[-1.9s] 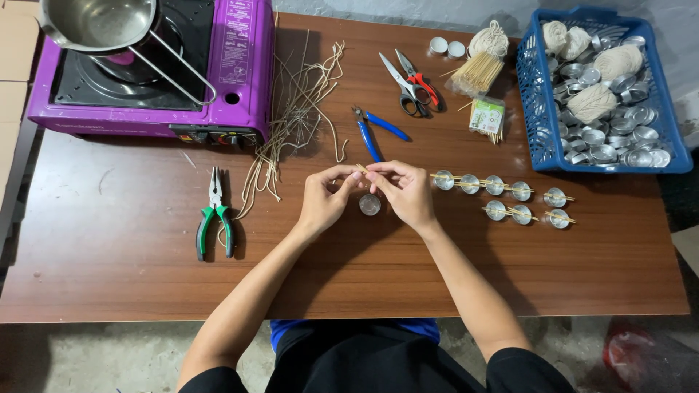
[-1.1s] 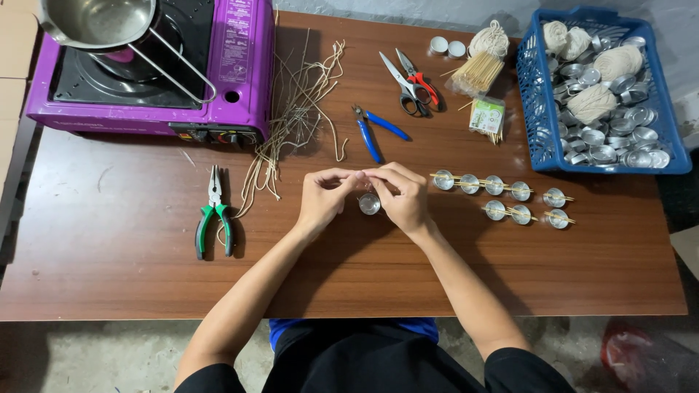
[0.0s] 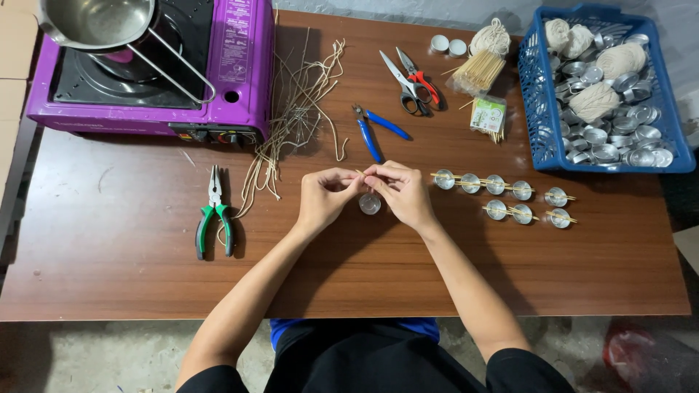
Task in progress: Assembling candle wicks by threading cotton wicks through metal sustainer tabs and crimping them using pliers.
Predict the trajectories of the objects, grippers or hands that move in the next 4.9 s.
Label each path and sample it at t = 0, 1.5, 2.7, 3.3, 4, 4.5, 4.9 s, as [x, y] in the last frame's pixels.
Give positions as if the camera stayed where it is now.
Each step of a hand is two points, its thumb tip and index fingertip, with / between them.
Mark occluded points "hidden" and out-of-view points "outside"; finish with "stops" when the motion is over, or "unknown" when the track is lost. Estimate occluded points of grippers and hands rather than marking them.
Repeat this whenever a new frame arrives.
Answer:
pair of thin wooden sticks: [364, 175] [369, 177] [371, 178] [368, 182] [364, 192] [369, 173] [364, 191]
left hand: [366, 179]/[365, 175] [361, 183]/[355, 182] [362, 188]/[353, 190] [358, 187]/[354, 187] [340, 173]/[340, 182] [355, 189]/[349, 187] [340, 176]/[340, 181]
right hand: [367, 177]/[364, 172] [373, 175]/[374, 175] [375, 175]/[370, 176] [370, 178]/[370, 179] [361, 187]/[360, 191] [370, 173]/[369, 172] [368, 186]/[364, 193]

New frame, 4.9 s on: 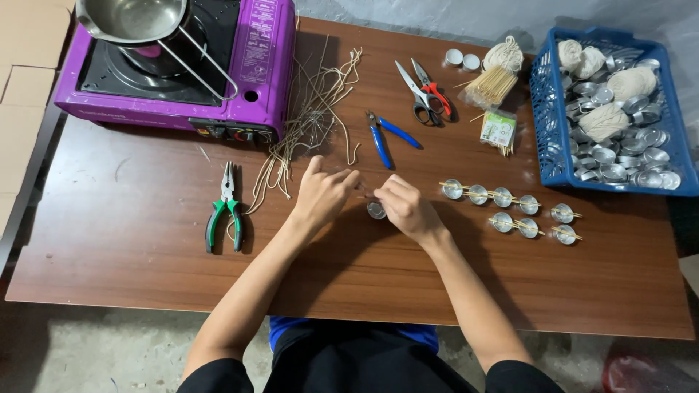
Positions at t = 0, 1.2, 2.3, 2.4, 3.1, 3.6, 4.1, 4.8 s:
pair of thin wooden sticks: [375, 195] [378, 194] [381, 183] [381, 184] [376, 200] [381, 195] [375, 192] [355, 159]
left hand: [352, 179]/[351, 184] [356, 181]/[360, 185] [368, 185]/[360, 188] [367, 185]/[362, 182] [370, 201]/[369, 199] [367, 198]/[364, 191] [370, 194]/[366, 189] [353, 165]/[358, 153]
right hand: [378, 190]/[374, 197] [390, 188]/[381, 195] [380, 183]/[381, 181] [381, 185]/[382, 182] [378, 200]/[375, 200] [369, 196]/[371, 180] [378, 196]/[374, 191] [453, 115]/[448, 106]

